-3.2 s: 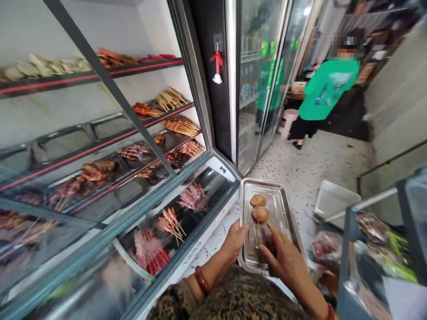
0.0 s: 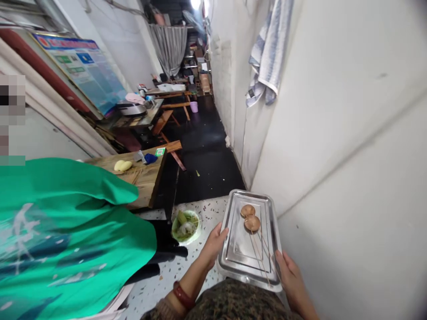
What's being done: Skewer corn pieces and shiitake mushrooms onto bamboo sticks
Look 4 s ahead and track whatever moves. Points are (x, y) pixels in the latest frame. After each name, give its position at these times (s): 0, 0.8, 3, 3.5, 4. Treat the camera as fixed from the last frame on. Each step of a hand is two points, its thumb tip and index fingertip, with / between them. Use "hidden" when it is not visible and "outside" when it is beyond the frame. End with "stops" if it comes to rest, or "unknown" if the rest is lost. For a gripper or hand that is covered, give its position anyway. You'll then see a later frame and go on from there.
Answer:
metal tray: (250, 238) (203, 137) (151, 127) (148, 128) (152, 124)
skewer of two small mushrooms: (250, 219) (200, 133) (149, 126) (145, 128) (149, 123)
white tub of mushrooms: hidden (113, 120) (73, 178) (80, 174) (84, 161)
left hand: (230, 226)/(231, 221) (192, 136)/(194, 140) (99, 158)/(95, 163) (94, 158)/(98, 159) (107, 148)/(104, 149)
right hand: (275, 249)/(269, 250) (211, 135)/(212, 141) (153, 121)/(157, 125) (151, 122)/(154, 126) (156, 118)/(159, 122)

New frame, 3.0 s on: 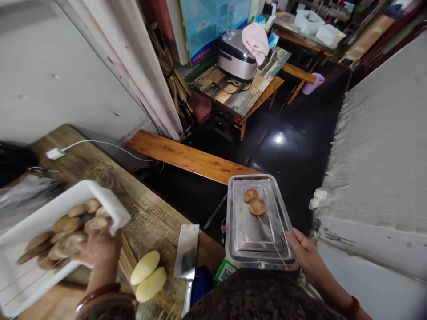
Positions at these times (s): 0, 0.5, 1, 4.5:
metal tray: (259, 220) (250, 220) (266, 213) (415, 23)
skewer of two small mushrooms: (255, 203) (244, 201) (260, 194) (418, 18)
white tub of mushrooms: (59, 244) (74, 239) (86, 223) (382, 28)
left hand: (118, 223)/(110, 225) (100, 240)/(112, 235) (134, 233)/(128, 228) (384, 26)/(378, 29)
right hand: (284, 232)/(278, 230) (274, 227)/(269, 224) (294, 224)/(286, 219) (426, 23)/(423, 28)

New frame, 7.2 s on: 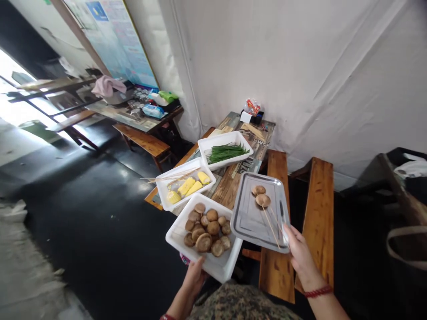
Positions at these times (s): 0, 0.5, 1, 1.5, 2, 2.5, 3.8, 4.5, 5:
metal tray: (261, 211) (240, 203) (227, 184) (227, 194) (214, 189) (230, 192) (239, 207) (233, 183) (221, 154)
skewer of two small mushrooms: (261, 196) (238, 189) (221, 181) (217, 192) (208, 185) (219, 191) (225, 210) (222, 185) (215, 153)
white tub of mushrooms: (206, 236) (202, 208) (228, 179) (237, 143) stops
white tub of chives: (225, 150) (225, 150) (225, 150) (225, 150) (225, 150) (232, 147) (241, 128) stops
white tub of corn and sticks: (185, 184) (185, 184) (185, 184) (185, 184) (185, 184) (185, 184) (201, 171) (223, 145) (223, 145)
left hand: (207, 253)/(204, 252) (216, 235)/(214, 236) (217, 225)/(210, 230) (225, 203)/(223, 205) (217, 197)/(212, 198) (237, 195)/(231, 200) (246, 210)/(241, 216) (236, 190)/(234, 194) (231, 224)/(229, 242)
right hand: (282, 224)/(280, 222) (262, 206)/(259, 208) (242, 176)/(241, 182) (239, 179)/(237, 186) (250, 144)/(251, 145) (247, 145)/(247, 146) (215, 161)/(214, 163) (238, 162)/(235, 167) (233, 147)/(233, 151)

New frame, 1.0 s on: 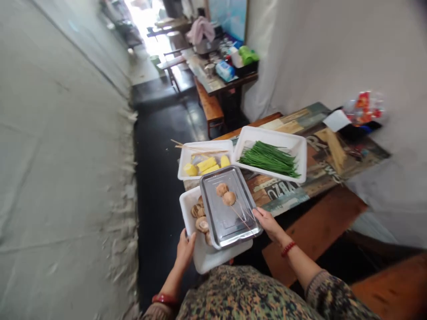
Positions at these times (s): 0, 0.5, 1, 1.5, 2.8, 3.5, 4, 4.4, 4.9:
metal tray: (229, 205) (218, 218) (214, 199) (223, 218) (221, 243) (233, 211) (249, 163) (253, 163) (258, 184)
skewer of two small mushrooms: (226, 195) (212, 205) (212, 188) (214, 206) (205, 233) (221, 204) (243, 156) (247, 155) (253, 179)
white tub of mushrooms: (204, 231) (227, 219) (227, 219) (227, 219) (227, 219) (227, 219) (227, 219) (218, 205) (205, 187)
white tub of chives: (270, 156) (270, 156) (270, 156) (276, 154) (310, 134) stops
white tub of corn and sticks: (206, 160) (206, 160) (206, 160) (206, 160) (224, 161) (266, 146) stops
left hand: (195, 233)/(189, 228) (208, 227)/(208, 224) (210, 209)/(207, 203) (229, 228)/(222, 224) (223, 255)/(216, 253) (230, 224)/(227, 222) (201, 250)/(192, 260) (221, 238)/(219, 239) (195, 216)/(190, 219)
right hand: (252, 210)/(248, 212) (244, 213)/(239, 216) (303, 170)/(305, 170) (299, 165)/(299, 166) (242, 161)/(242, 161) (261, 188)/(257, 188) (270, 163)/(269, 166) (274, 162)/(272, 164) (278, 177)/(273, 179)

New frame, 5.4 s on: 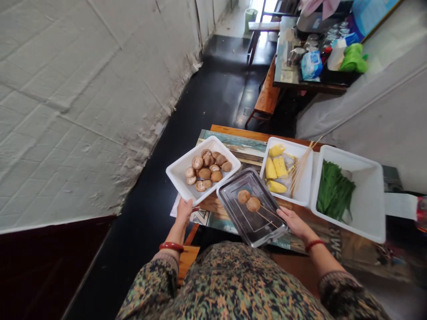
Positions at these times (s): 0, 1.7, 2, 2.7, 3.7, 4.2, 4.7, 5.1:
metal tray: (252, 206) (255, 216) stops
white tub of mushrooms: (204, 171) (200, 191) stops
skewer of two large mushrooms: (220, 195) hidden hidden hidden (209, 196) (225, 188) (236, 210) (249, 236)
left hand: (193, 199)/(191, 195) (188, 206)/(186, 207) (194, 192)/(195, 179) (199, 199)/(192, 185) (208, 192)/(219, 193) (212, 180)/(219, 177) (220, 212)/(219, 201) (249, 244)/(246, 235)
right hand: (277, 210)/(268, 208) (228, 210)/(225, 208) (223, 214)/(222, 211) (219, 211)/(216, 208) (228, 186)/(225, 179) (243, 185)/(240, 184) (256, 218)/(253, 214) (258, 259)/(261, 245)

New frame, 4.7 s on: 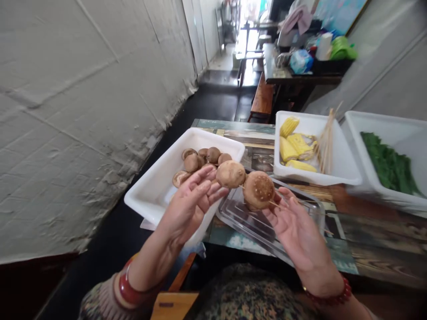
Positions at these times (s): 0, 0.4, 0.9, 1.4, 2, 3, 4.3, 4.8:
skewer of two large mushrooms: (246, 183) (283, 237) (247, 256) (272, 256) (269, 252) (245, 254) (248, 261) (247, 262)
left hand: (214, 182)/(213, 168) (286, 255)/(274, 237) (248, 276)/(240, 249) (274, 260)/(270, 236) (268, 269)/(272, 236) (234, 253)/(242, 232) (245, 260)/(240, 230) (243, 255)/(238, 226)
right hand: (288, 197)/(280, 192) (318, 303)/(314, 262) outside/(274, 303) (297, 319)/(279, 303) (283, 292)/(268, 283) (265, 294)/(256, 302) (273, 297)/(257, 286) (270, 298)/(261, 296)

